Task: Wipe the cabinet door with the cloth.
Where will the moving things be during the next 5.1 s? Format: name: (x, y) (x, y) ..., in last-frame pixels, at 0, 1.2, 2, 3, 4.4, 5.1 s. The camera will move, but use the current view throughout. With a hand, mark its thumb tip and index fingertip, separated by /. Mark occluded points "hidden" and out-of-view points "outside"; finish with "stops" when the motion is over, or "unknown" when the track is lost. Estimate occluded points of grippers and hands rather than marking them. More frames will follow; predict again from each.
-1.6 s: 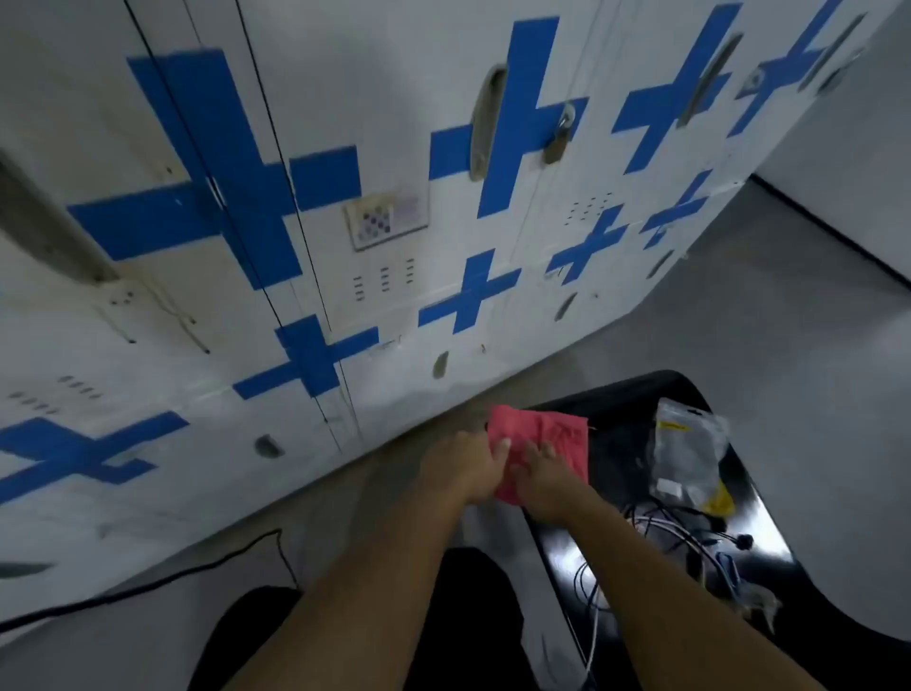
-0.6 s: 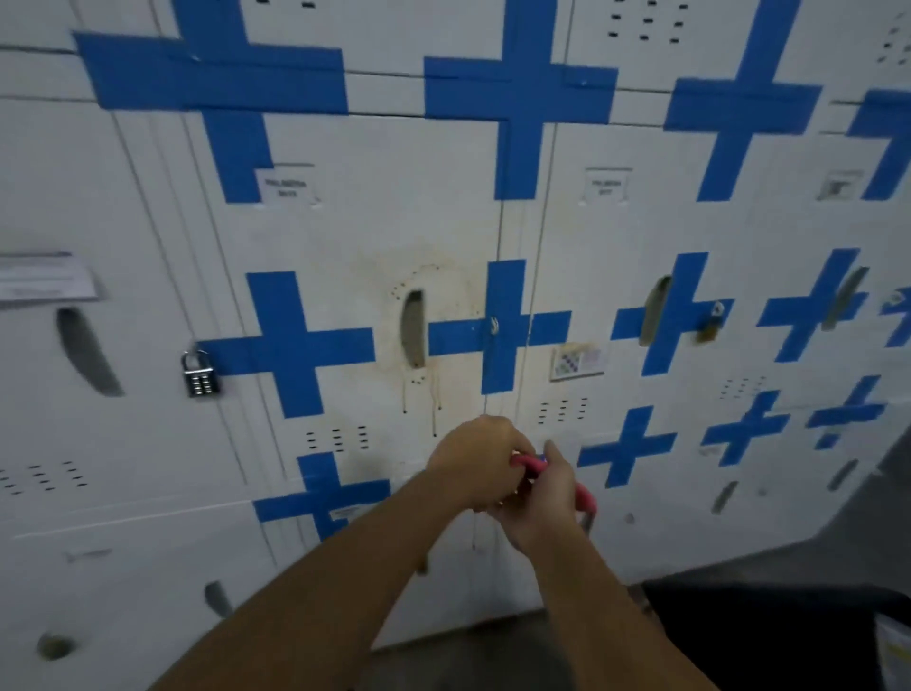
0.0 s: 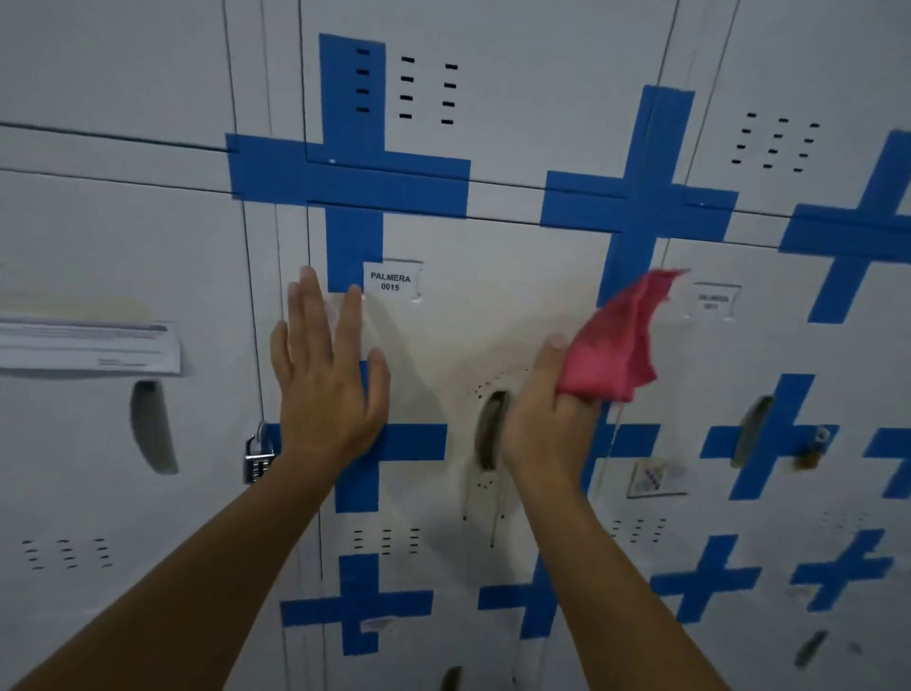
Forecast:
pink cloth: (615, 345) (437, 335) (433, 342) (440, 431) (436, 399) (461, 375)
left hand: (375, 348)/(344, 285) (374, 344)/(341, 284) (362, 344)/(337, 287) stops
right hand: (554, 329)/(544, 347) (386, 382)/(418, 315) (389, 395)/(420, 330) (390, 478)/(427, 412) (399, 445)/(431, 379) (413, 420)/(461, 358)

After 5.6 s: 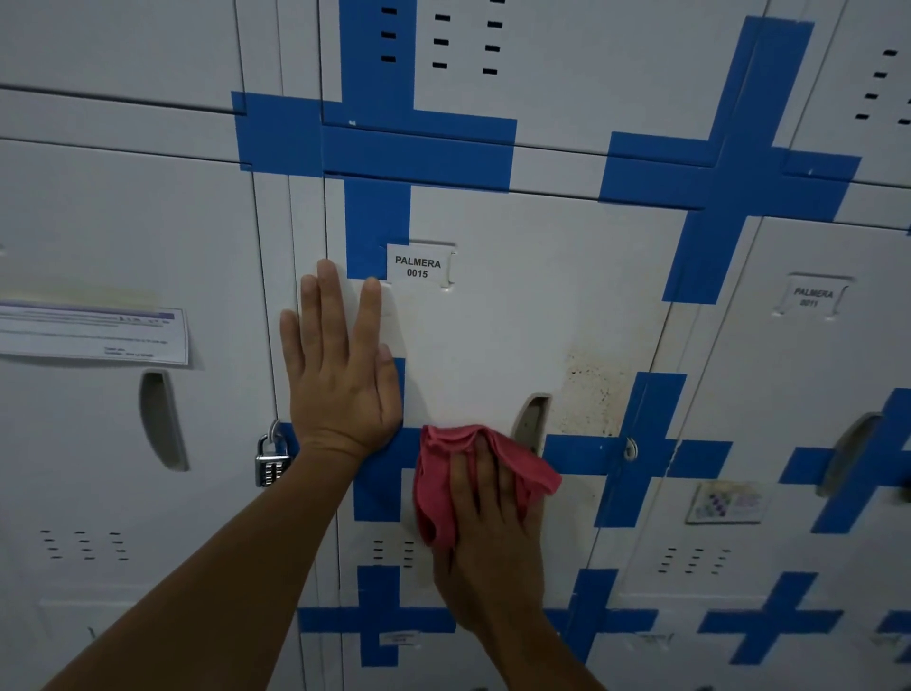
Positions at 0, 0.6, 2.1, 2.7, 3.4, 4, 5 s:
pink cloth: (478, 470) (487, 413) (484, 508) (468, 489) (465, 486) (515, 556) (523, 528)
left hand: (375, 338)/(353, 273) (381, 339)/(357, 273) (379, 338)/(357, 273) (377, 339)/(356, 275) (474, 378)/(473, 301) stops
right hand: (433, 528)/(466, 462) (429, 460)/(477, 391) (430, 550)/(460, 490) (430, 529)/(444, 474) (421, 522)/(448, 463) (459, 608)/(489, 545) (453, 535)/(513, 499)

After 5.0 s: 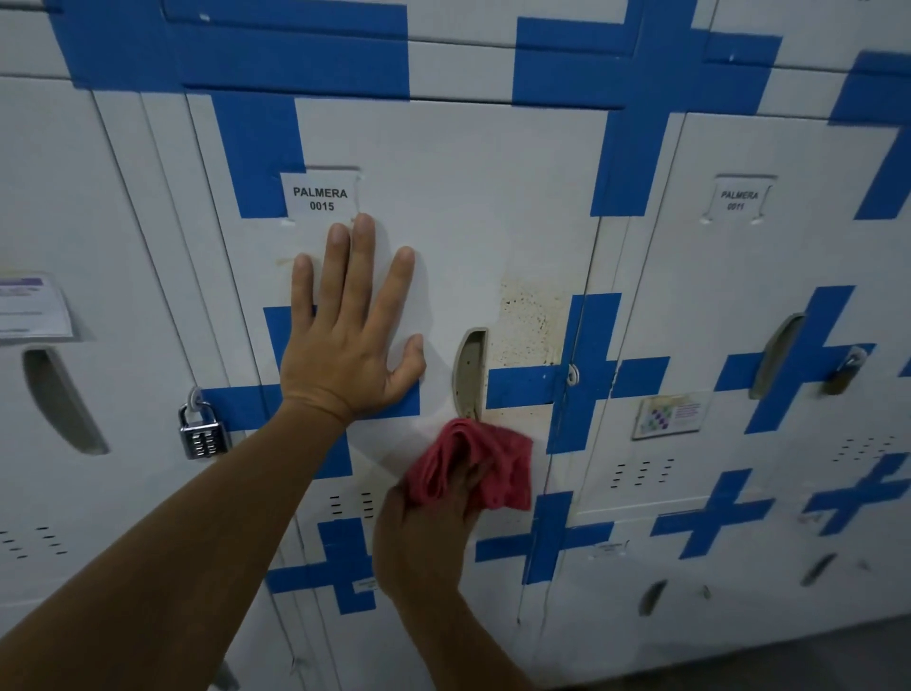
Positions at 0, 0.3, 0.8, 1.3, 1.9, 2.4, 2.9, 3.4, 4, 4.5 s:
pink cloth: (474, 464) (548, 449) (501, 476) (458, 492) (472, 485) (474, 461) (486, 451) (499, 445) (525, 345) (529, 290)
right hand: (405, 480)/(462, 438) (472, 456)/(547, 425) (426, 476)/(497, 451) (401, 469)/(389, 477) (412, 451)/(416, 469) (378, 455)/(382, 468) (386, 451)/(397, 459) (409, 433)/(488, 425) (438, 401)/(500, 332) (451, 356)/(503, 282)

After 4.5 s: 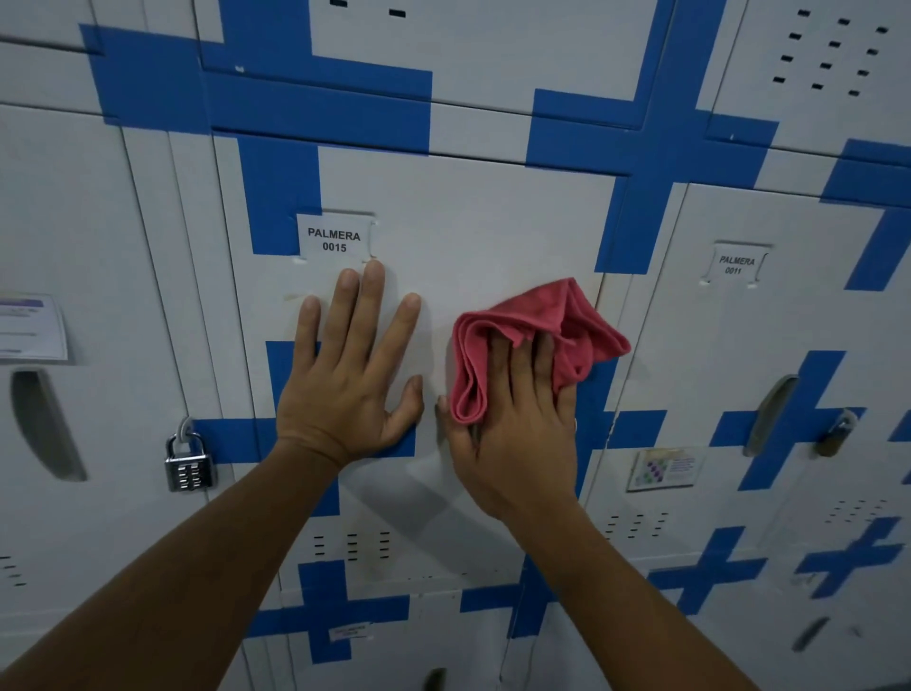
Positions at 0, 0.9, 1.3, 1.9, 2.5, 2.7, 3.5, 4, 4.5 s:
pink cloth: (532, 339) (532, 329) (526, 409) (533, 357) (535, 364) (523, 402) (563, 387) (595, 315) (621, 269)
right hand: (451, 399)/(507, 329) (441, 379)/(500, 311) (440, 455)/(489, 390) (440, 406)/(498, 338) (445, 408)/(500, 347) (435, 447)/(484, 389) (471, 414)/(536, 364) (495, 341)/(570, 292) (522, 290)/(601, 243)

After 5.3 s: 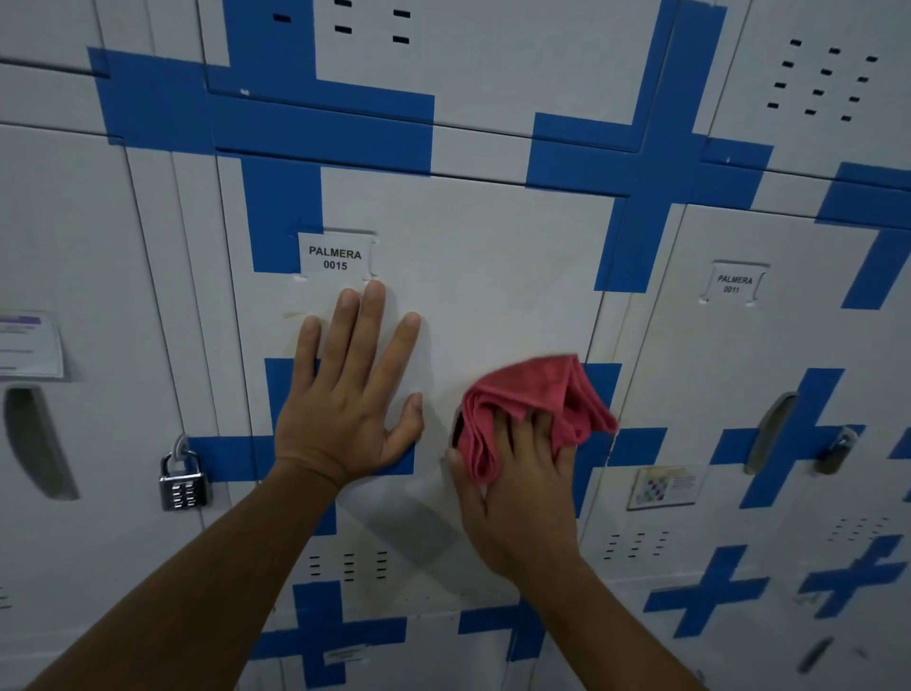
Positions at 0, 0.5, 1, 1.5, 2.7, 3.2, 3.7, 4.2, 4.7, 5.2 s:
pink cloth: (532, 406) (512, 481) (510, 472) (557, 421) (523, 408) (506, 481) (499, 378) (490, 404) (485, 413) (481, 407)
left hand: (414, 384)/(402, 303) (412, 382)/(401, 302) (414, 381)/(400, 302) (414, 381)/(400, 300) (413, 381)/(400, 302) (412, 383)/(400, 305) (396, 381)/(401, 305) (399, 381)/(400, 306) (409, 383)/(401, 306) (419, 388)/(403, 305)
right hand: (456, 447)/(490, 387) (441, 536)/(474, 480) (429, 520)/(463, 470) (464, 445)/(514, 402) (443, 444)/(487, 391) (436, 529)/(467, 481) (437, 422)/(464, 366) (433, 452)/(449, 401) (425, 466)/(442, 410) (402, 463)/(433, 400)

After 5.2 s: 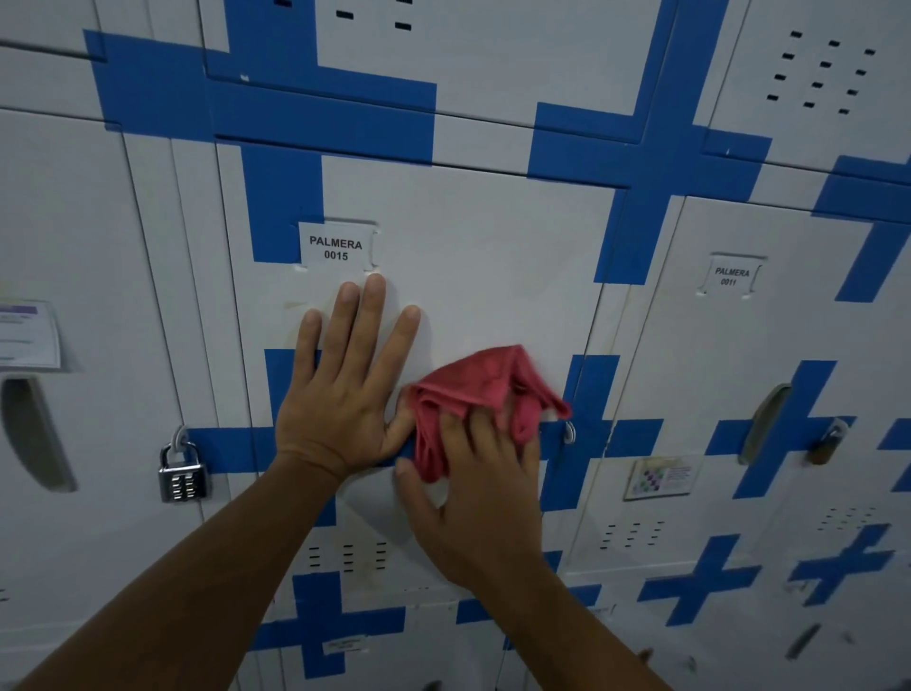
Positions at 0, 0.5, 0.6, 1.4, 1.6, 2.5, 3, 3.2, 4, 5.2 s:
pink cloth: (481, 399) (502, 470) (499, 488) (511, 462) (490, 498) (464, 434) (460, 476) (461, 463) (452, 488) (515, 411)
right hand: (403, 455)/(432, 392) (428, 519)/(462, 462) (432, 540)/(464, 478) (435, 499)/(475, 453) (415, 529)/(454, 487) (399, 476)/(451, 432) (392, 523)/(430, 471) (398, 509)/(439, 466) (376, 529)/(430, 494) (455, 439)/(497, 395)

